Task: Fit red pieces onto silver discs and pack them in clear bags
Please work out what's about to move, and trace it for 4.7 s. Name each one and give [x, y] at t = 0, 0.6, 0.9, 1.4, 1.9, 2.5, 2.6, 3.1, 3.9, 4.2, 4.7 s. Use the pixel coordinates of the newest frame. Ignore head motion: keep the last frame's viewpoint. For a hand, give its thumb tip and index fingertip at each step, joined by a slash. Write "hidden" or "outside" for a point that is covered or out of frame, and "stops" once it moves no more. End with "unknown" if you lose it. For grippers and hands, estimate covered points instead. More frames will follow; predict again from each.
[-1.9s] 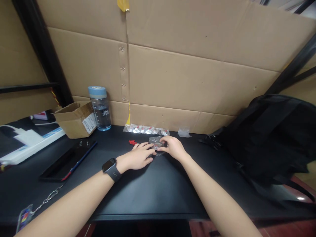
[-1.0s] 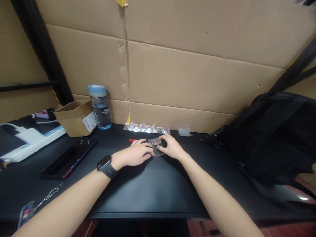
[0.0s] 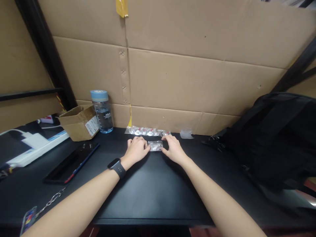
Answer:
clear bag with silver discs: [156, 145] [156, 146] [156, 146] [156, 144] [155, 144] [156, 151] [156, 152] [154, 154] [156, 150] [156, 151] [156, 142]
left hand: [150, 145]/[146, 151] [151, 149]/[154, 144] [149, 147]/[151, 139] [151, 144]/[151, 138] [148, 143]/[149, 136] [150, 148]/[152, 139] [150, 148]/[152, 139] [150, 149]/[153, 141] [153, 151]/[154, 144] [153, 152]/[154, 144] [152, 146]/[150, 136]
right hand: [162, 147]/[160, 143] [161, 145]/[158, 141] [160, 150]/[159, 140] [159, 146]/[161, 138] [162, 144]/[162, 136] [161, 155]/[159, 148] [161, 158]/[158, 147] [158, 158]/[154, 150] [161, 152]/[156, 143] [158, 154]/[156, 143] [160, 146]/[162, 137]

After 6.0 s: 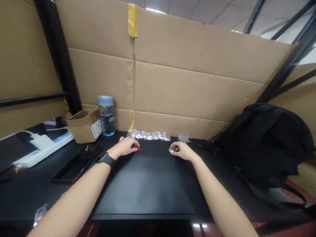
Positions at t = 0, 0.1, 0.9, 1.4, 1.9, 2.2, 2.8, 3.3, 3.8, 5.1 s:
silver disc: [172, 150] [172, 150] [168, 148] [167, 149] [162, 146] [160, 144] [158, 145] [159, 146] [158, 150] [161, 156]
small red piece: [138, 149] [139, 149] [140, 146] [144, 146] [150, 145] [152, 144] [155, 146] [156, 147] [158, 147] [163, 154]
left hand: [138, 149]/[140, 149] [139, 149]/[140, 149] [142, 143]/[141, 145] [146, 141]/[145, 145] [153, 145]/[153, 143] [155, 144]/[155, 145] [156, 145]/[157, 147] [156, 145]/[157, 147] [157, 146]/[158, 147] [138, 150]/[138, 151]
right hand: [172, 154]/[171, 149] [171, 153]/[170, 148] [167, 153]/[167, 145] [166, 154]/[166, 146] [162, 151]/[162, 144] [160, 150]/[162, 142] [157, 151]/[160, 146] [160, 148]/[159, 149] [160, 150]/[159, 151] [172, 155]/[169, 149]

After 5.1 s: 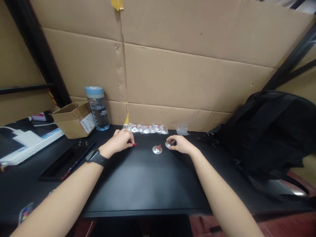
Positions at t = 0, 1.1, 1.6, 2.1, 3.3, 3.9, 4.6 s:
silver disc: [157, 149] [157, 149] [157, 149] [157, 149] hidden [156, 150] [154, 142]
silver disc: [169, 144] [160, 136] [152, 139] [151, 139] [153, 144] [148, 148] [151, 142]
small red piece: [135, 144] [145, 136] [149, 140] [149, 140] hidden [148, 145] [148, 138]
left hand: [133, 144]/[133, 145] [146, 137]/[146, 138] [150, 140]/[151, 132] [148, 140]/[151, 135] [153, 144]/[155, 135] [149, 145]/[148, 147] [149, 140]/[148, 140]
right hand: [170, 148]/[166, 142] [160, 142]/[160, 134] [152, 146]/[155, 137] [152, 143]/[153, 140] [155, 145]/[154, 147] [159, 149]/[158, 147] [155, 142]/[155, 143]

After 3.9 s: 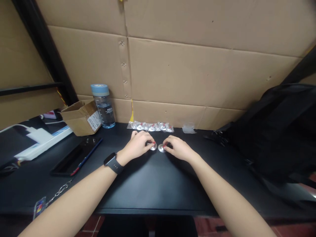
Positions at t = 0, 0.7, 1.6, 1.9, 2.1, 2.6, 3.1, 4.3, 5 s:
silver disc: [161, 148] [159, 141] [159, 139] [160, 139] [179, 131] [188, 133] hidden [158, 143] [164, 145]
silver disc: [154, 147] [156, 140] [157, 138] [159, 139] [178, 131] [187, 133] hidden [156, 143] [162, 146]
small red piece: [154, 144] [153, 137] [155, 138] [156, 138] hidden hidden hidden hidden hidden
small clear bag: [189, 128] [189, 128] [189, 128] [189, 128] [189, 128] [189, 128] [187, 127] [152, 138] [158, 141]
left hand: [154, 144]/[154, 145] [154, 138]/[153, 138] [157, 139]/[154, 139] [157, 138]/[154, 138] [151, 134]/[149, 135] [149, 136]/[149, 134] [149, 136]/[149, 134] [145, 145]/[155, 147] [148, 152]/[162, 155]
right hand: [165, 147]/[163, 145] [160, 140]/[161, 142] [159, 140]/[157, 131] [161, 139]/[158, 131] [174, 132]/[175, 122] [185, 135]/[187, 131] [188, 128]/[191, 127] [160, 147]/[159, 140] [162, 155]/[162, 145]

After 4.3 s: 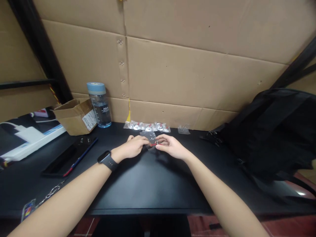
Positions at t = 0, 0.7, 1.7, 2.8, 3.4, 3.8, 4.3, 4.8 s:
silver disc: [155, 143] [161, 146] [157, 139] [155, 143] [155, 146] [153, 143] [142, 133] [140, 131]
silver disc: [153, 144] [159, 146] [156, 140] [155, 144] [155, 147] [153, 144] [142, 134] hidden
small clear bag: [149, 138] [155, 141] [155, 142] [156, 143] [155, 146] [153, 143] [142, 134] [140, 131]
left hand: [141, 145]/[151, 147] [145, 152]/[158, 155] [146, 158]/[157, 156] [151, 145]/[153, 141] [152, 149]/[149, 146] [150, 142]/[152, 137] [135, 132]/[139, 133] [133, 135]/[135, 133]
right hand: [156, 147]/[156, 140] [158, 155]/[159, 145] [158, 142]/[158, 140] [159, 144]/[158, 145] [158, 148]/[154, 144] [158, 143]/[154, 143] [175, 139]/[174, 134] [179, 138]/[179, 135]

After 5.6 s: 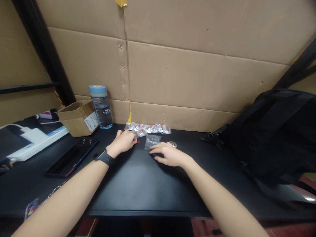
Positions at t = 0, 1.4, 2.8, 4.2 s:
silver disc: [172, 144] [173, 144] [156, 137] [157, 140]
small red piece: [137, 142] [151, 137] [151, 137] hidden
left hand: [136, 140]/[135, 143] [150, 136]/[150, 137] [155, 137]/[157, 139] [153, 138]/[154, 139]
right hand: [156, 157]/[150, 154] [173, 148]/[172, 142] [155, 145]/[159, 137] [160, 136]/[157, 140]

